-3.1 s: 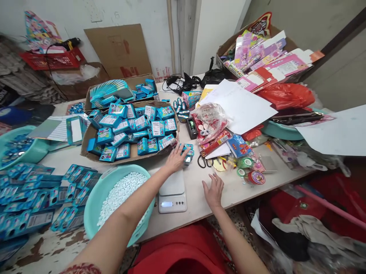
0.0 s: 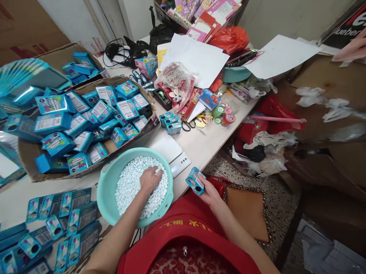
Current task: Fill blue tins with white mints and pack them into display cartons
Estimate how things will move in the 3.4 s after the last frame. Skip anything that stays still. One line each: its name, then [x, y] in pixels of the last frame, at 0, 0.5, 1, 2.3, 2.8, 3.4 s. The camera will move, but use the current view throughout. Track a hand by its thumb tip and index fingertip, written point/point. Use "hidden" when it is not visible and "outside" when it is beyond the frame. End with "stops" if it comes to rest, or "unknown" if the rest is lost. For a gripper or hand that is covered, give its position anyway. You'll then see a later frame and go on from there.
blue mint tin: [196, 181] [198, 188] [195, 181] [162, 179] [148, 179] [144, 179]
left hand: [160, 170]/[159, 171] [163, 172]/[161, 171] [149, 162]/[153, 166] [129, 155]/[131, 160] [126, 161]/[129, 167] [125, 160]/[128, 169]
right hand: [197, 173]/[196, 173] [198, 189]/[203, 181] [194, 182]/[197, 175] [156, 181]/[161, 170] [144, 182]/[142, 174] [141, 183]/[141, 175]

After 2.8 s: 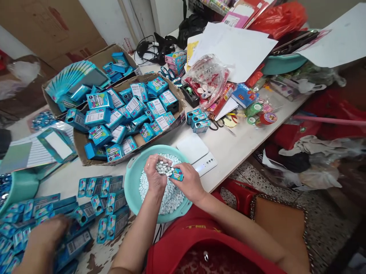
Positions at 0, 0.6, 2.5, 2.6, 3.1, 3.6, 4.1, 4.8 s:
blue mint tin: [176, 175] [173, 174] [181, 183] [181, 185] [182, 179] [171, 181] [176, 179] [177, 176]
left hand: [159, 156]/[162, 161] [159, 154]/[160, 163] [177, 169]/[177, 166] unknown
right hand: [172, 177]/[171, 169] [170, 179]/[170, 170] [175, 192]/[180, 173] [176, 192]/[181, 172] [176, 185]/[180, 170] [170, 185]/[167, 169] [173, 183]/[170, 168] [173, 180]/[172, 163]

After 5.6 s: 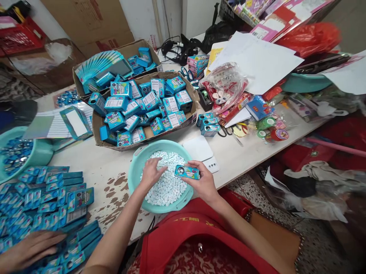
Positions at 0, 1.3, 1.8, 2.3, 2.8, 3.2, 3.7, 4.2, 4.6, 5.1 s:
blue mint tin: [187, 172] [202, 146] [202, 146] [199, 156] [198, 162] [204, 148] [204, 147] [204, 147] [204, 147] [213, 142]
left hand: [162, 161]/[159, 159] [169, 167]/[166, 167] [159, 162]/[161, 166] [159, 151]/[169, 161] [177, 141]/[181, 154] [176, 166]/[174, 165] [178, 157]/[178, 159] [179, 155]/[179, 157] [178, 156]/[178, 157] [205, 146]/[208, 140]
right hand: [183, 179]/[188, 164] [184, 191]/[184, 185] [197, 179]/[197, 172] [201, 158]/[198, 150] [200, 166]/[196, 157] [204, 151]/[204, 144] [239, 165]/[239, 162] [233, 165]/[233, 162] [215, 157]/[216, 148] [210, 151]/[213, 139]

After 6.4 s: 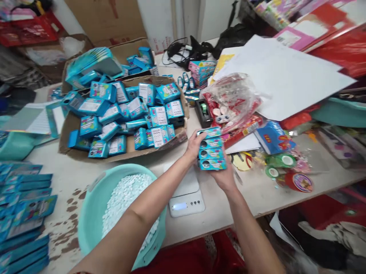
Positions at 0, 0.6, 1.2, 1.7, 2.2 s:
blue mint tin: [213, 164] [22, 232] [62, 205] [62, 209] [62, 209]
row of blue mint tins: [210, 144] [23, 205] [60, 189] [60, 192] [60, 192]
white digital scale: [185, 193] [185, 193] [185, 193] [185, 193] [191, 185]
left hand: [206, 134]/[205, 134] [11, 194]/[25, 191] [49, 187]/[47, 185] [171, 181]/[170, 168] [187, 159]/[180, 161]
right hand: [202, 168]/[219, 145] [36, 234]/[41, 189] [54, 213]/[73, 184] [202, 203]/[207, 205] [205, 200]/[193, 205]

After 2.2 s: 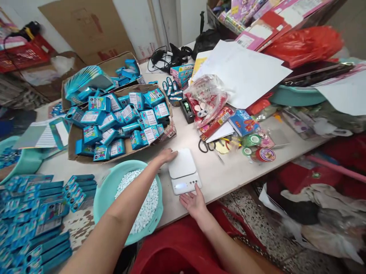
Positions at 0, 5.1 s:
right hand: [196, 182]/[187, 188] outside

